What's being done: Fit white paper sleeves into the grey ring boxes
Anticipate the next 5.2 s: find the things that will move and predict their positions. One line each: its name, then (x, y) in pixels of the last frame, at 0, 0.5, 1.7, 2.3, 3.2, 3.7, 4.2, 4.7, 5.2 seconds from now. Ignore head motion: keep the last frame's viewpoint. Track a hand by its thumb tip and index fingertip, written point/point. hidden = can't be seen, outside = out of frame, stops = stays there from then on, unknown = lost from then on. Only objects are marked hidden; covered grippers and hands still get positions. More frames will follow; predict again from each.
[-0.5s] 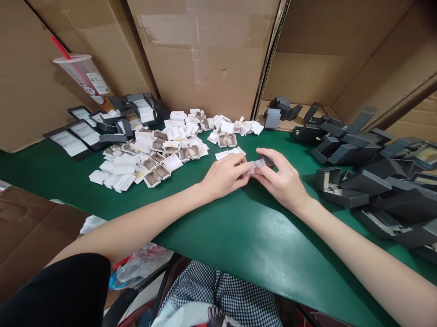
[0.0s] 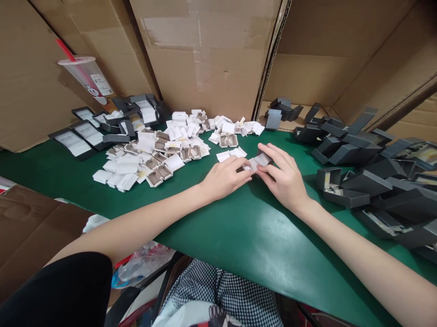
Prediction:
grey ring box: (258, 164) (258, 162) (258, 159) (253, 156) (243, 165) (240, 161) (237, 158) stops
white folded paper insert: (251, 166) (255, 171) (258, 165) (257, 164) (245, 170) (240, 166) (239, 160) stops
white paper lid liner: hidden hidden hidden hidden (236, 147) (249, 145) (244, 144) (239, 149) (239, 151)
left hand: (251, 178)/(251, 175) (261, 177)/(260, 176) (251, 182)/(267, 176) (254, 193)/(262, 169) (250, 174)/(246, 170) (244, 167)/(241, 166) (245, 164)/(234, 162) (238, 170)/(235, 162) (237, 168)/(234, 162)
right hand: (261, 170)/(257, 172) (263, 166)/(260, 167) (233, 181)/(218, 185) (207, 155)/(198, 143) (239, 148)/(233, 149) (243, 141)/(239, 140) (243, 141)/(248, 141) (240, 147)/(243, 148) (234, 147)/(243, 148)

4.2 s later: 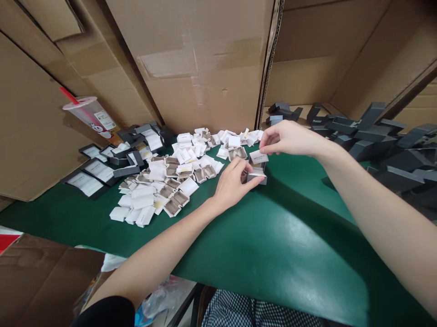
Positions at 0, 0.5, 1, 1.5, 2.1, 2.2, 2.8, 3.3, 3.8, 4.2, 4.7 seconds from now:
grey ring box: (255, 173) (255, 171) (256, 170) (256, 170) (255, 170) (256, 171) (254, 168) (246, 160) (134, 127) (113, 130) (132, 126)
white folded paper insert: (256, 174) (256, 171) (257, 171) (256, 171) (256, 171) (257, 173) (255, 170) (249, 167) (139, 132) (119, 134) (124, 133)
white paper lid liner: (259, 157) (254, 162) (254, 163) (254, 164) (253, 162) (254, 164) (252, 157) (244, 152) (125, 122) (107, 126) (115, 124)
left hand: (264, 178)/(252, 176) (256, 183)/(252, 176) (254, 181)/(252, 176) (254, 181)/(252, 176) (254, 181)/(252, 176) (254, 182)/(252, 177) (253, 179)/(253, 170) (254, 178)/(240, 140) (156, 135)/(121, 114) (138, 137)/(98, 126) (131, 136)/(103, 119)
right hand: (257, 154)/(262, 153) (255, 160)/(257, 160) (249, 161)/(257, 160) (250, 161)/(256, 160) (249, 161)/(249, 155) (248, 160)/(248, 159) (254, 163)/(253, 158) (253, 143)/(244, 144) (258, 138)/(254, 147) stops

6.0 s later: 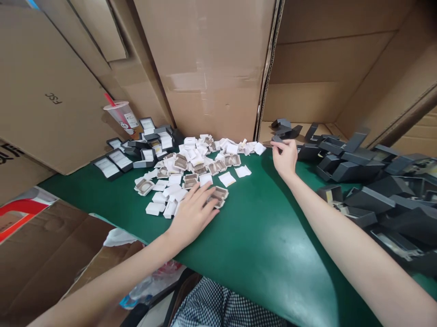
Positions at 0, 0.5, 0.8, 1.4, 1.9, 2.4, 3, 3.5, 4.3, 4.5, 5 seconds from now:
grey ring box: (277, 143) (277, 167) (259, 172) (258, 172) (258, 174) (258, 176) (255, 181) (248, 188) (240, 186) (242, 185) (240, 183)
white paper lid liner: (227, 179) (227, 179) (227, 179) (227, 179) (229, 179) (241, 173) (247, 173) (245, 180) (244, 176) (243, 177) (242, 179)
white folded paper insert: (218, 196) (254, 180) (228, 178) (230, 161) hidden hidden hidden hidden hidden hidden hidden
left hand: (216, 209)/(217, 204) (254, 188)/(252, 187) (234, 164)/(232, 172) (223, 166)/(228, 164) (231, 176)/(244, 173) (232, 170)/(236, 177) (242, 175)/(242, 175) (239, 176)/(242, 158) (238, 174)/(242, 164) stops
right hand: (275, 148)/(270, 143) (269, 167)/(269, 157) (254, 182)/(250, 176) (257, 175)/(252, 176) (256, 175)/(251, 176) (262, 170)/(256, 168) (253, 178)/(255, 168) (246, 185)/(253, 182) (252, 181)/(249, 184) (251, 183)/(247, 186) (255, 182)/(244, 188)

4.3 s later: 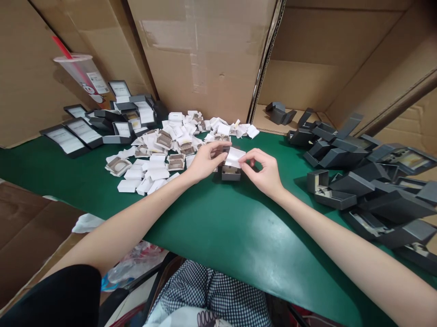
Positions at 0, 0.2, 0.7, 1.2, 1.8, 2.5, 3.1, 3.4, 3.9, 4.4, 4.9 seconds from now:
left hand: (229, 155)/(234, 146) (230, 152)/(234, 145) (230, 155)/(235, 145) (230, 154)/(234, 147) (229, 161)/(234, 148) (229, 160)/(231, 152) (225, 158)/(230, 152) (229, 167)/(233, 149) (231, 165)/(233, 155) (231, 167)/(234, 153) (227, 173)/(236, 156)
right hand: (243, 164)/(240, 166) (242, 165)/(237, 169) (246, 165)/(234, 171) (243, 168)/(230, 174) (242, 166)/(233, 171) (241, 169)/(228, 171) (240, 169)/(228, 172) (242, 169)/(230, 170) (240, 165)/(231, 165) stops

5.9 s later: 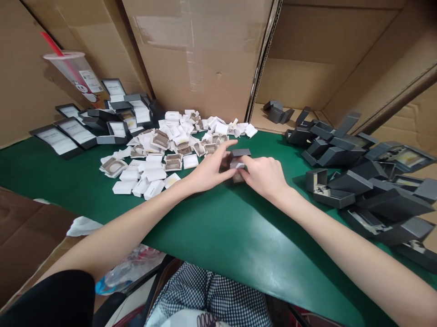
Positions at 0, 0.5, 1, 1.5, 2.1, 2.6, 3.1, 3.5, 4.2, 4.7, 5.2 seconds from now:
grey ring box: (240, 165) (252, 158) (250, 158) (248, 158) (248, 158) (248, 158) (249, 161) (249, 157) (243, 159) (237, 160) (234, 164)
white paper lid liner: (238, 163) (250, 156) (251, 156) (250, 155) hidden hidden hidden hidden (243, 154) (239, 154) hidden
white folded paper insert: hidden (211, 154) (214, 156) (213, 157) (232, 152) (239, 151) (252, 157) (252, 161) (245, 165) (237, 167) (231, 167)
left hand: (233, 169)/(239, 146) (202, 148)/(205, 126) (214, 158)/(222, 145) (217, 164)/(221, 150) (231, 151)/(233, 142) (234, 158)/(234, 154) (236, 174)/(245, 165) (235, 179)/(249, 172) (235, 172)/(238, 172) (237, 174)/(234, 167) (239, 175)/(238, 169)
right hand: (244, 168)/(243, 164) (254, 160)/(256, 158) (250, 154)/(249, 158) (253, 152)/(249, 156) (232, 164)/(239, 155) (240, 159)/(239, 152) (255, 162)/(250, 157) (255, 164)/(251, 161) (247, 171)/(241, 163) (241, 172)/(237, 169) (241, 166)/(240, 172)

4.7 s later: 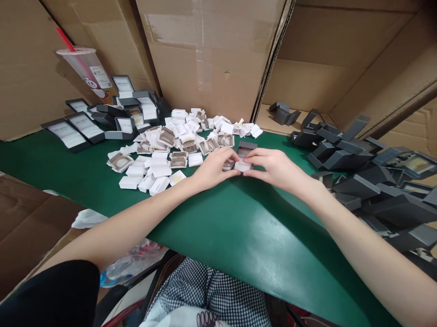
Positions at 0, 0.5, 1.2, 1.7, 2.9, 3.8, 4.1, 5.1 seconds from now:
grey ring box: (242, 159) (239, 163) (239, 164) (239, 164) (244, 163) (251, 157) (252, 159) (259, 165)
white paper lid liner: (244, 153) hidden hidden hidden hidden (251, 157) (251, 156) (258, 158)
white folded paper insert: (242, 166) (236, 166) (237, 165) (238, 165) (241, 164) (246, 167) (247, 168) (258, 171)
left hand: (242, 173)/(239, 166) (244, 175)/(243, 168) (237, 170)/(240, 165) (238, 171)/(238, 169) (244, 172)/(239, 176) (247, 179)/(252, 170) (246, 176)/(251, 170) (209, 144)/(207, 127)
right hand: (246, 171)/(241, 168) (246, 166)/(245, 171) (247, 165)/(245, 170) (246, 165)/(247, 170) (254, 165)/(246, 172) (267, 145)/(259, 143) (256, 154)/(253, 149) (258, 157)/(256, 152)

